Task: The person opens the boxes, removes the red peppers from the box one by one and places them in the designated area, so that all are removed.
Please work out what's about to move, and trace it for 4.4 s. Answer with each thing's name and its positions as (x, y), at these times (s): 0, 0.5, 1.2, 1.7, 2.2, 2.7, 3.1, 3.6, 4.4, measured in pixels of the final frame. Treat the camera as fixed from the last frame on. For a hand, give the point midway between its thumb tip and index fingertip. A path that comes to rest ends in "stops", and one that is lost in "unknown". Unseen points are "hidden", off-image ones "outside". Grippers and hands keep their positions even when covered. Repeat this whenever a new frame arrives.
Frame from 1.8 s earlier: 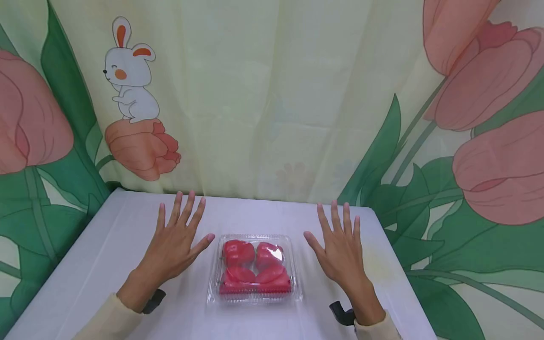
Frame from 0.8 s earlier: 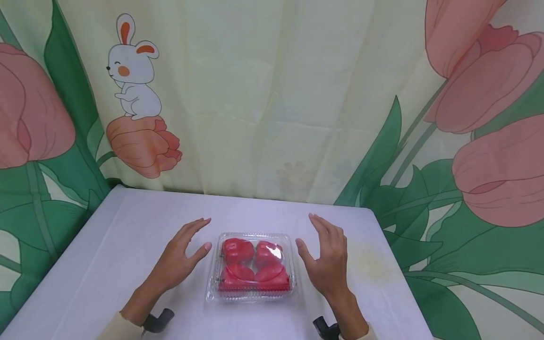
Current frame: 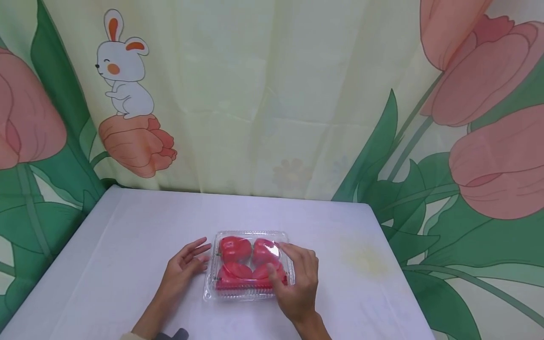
left hand: (207, 248) (210, 255) (211, 257) stops
right hand: (276, 255) (248, 275) (222, 293) (210, 302) (212, 299) (212, 296) (213, 293) (215, 285) (219, 267)

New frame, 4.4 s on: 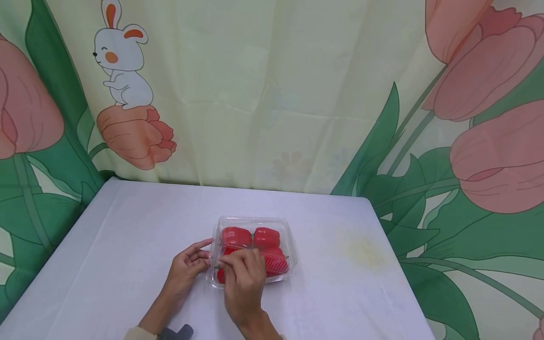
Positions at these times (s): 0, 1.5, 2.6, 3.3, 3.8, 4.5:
clear plastic clamshell box: (252, 251) (253, 250) (253, 246) (253, 243) stops
right hand: (220, 258) (222, 238) (238, 205) (263, 196) (281, 189) (295, 183)

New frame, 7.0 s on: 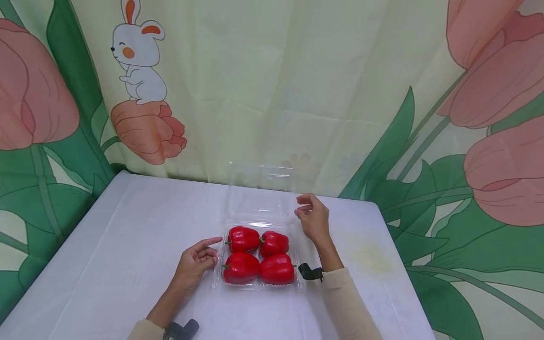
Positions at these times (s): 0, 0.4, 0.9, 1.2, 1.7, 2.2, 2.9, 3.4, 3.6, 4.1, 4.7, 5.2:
right hand: (299, 205) (298, 208) (297, 210) (296, 211) (299, 210) (297, 215) (284, 243) (278, 260) (278, 263) (277, 268) (277, 265) (279, 262)

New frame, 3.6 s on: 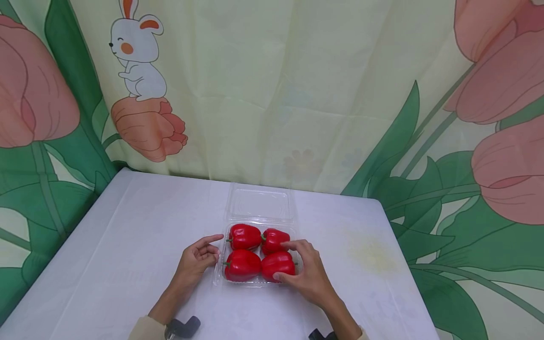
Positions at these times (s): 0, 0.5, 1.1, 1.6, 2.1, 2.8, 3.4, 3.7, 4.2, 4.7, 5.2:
red bell pepper: (278, 266) (278, 267) (279, 264) (280, 262) (292, 250) (309, 238) (319, 234) (321, 234) (319, 238) stops
right hand: (279, 261) (279, 266) (278, 263) (281, 260) (293, 248) (312, 236) (323, 230) (326, 230) (323, 234) (323, 234) (319, 230)

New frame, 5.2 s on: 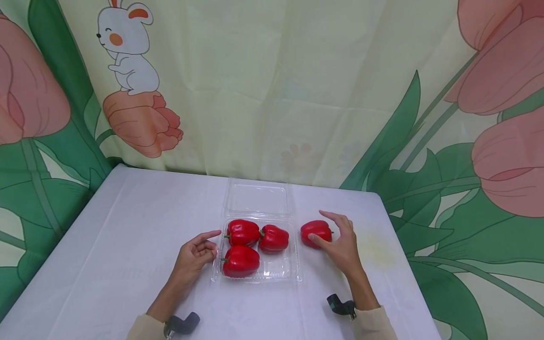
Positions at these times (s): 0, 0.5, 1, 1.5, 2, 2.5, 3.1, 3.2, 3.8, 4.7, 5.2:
red bell pepper: (274, 238) (274, 238) (274, 238) (274, 238) (273, 237) (275, 238) (281, 236) (283, 236) (297, 237) (317, 245) (321, 253)
right hand: (318, 225) (299, 230) (280, 237) (272, 240) (272, 241) (274, 239) (281, 237) (282, 237) (299, 236) (320, 244) (324, 251)

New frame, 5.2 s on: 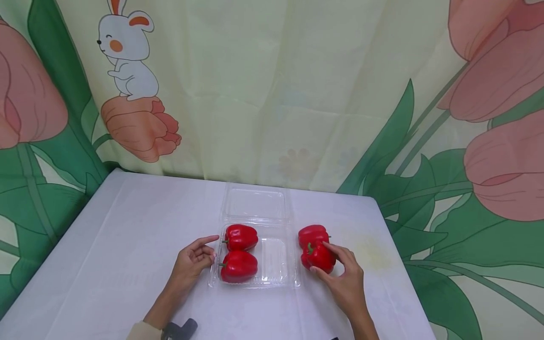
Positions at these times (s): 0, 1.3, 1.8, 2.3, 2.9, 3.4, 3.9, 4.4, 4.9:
right hand: (322, 256) (316, 262) (313, 262) (315, 259) (304, 253) (285, 252) (266, 254) (249, 258) (237, 263)

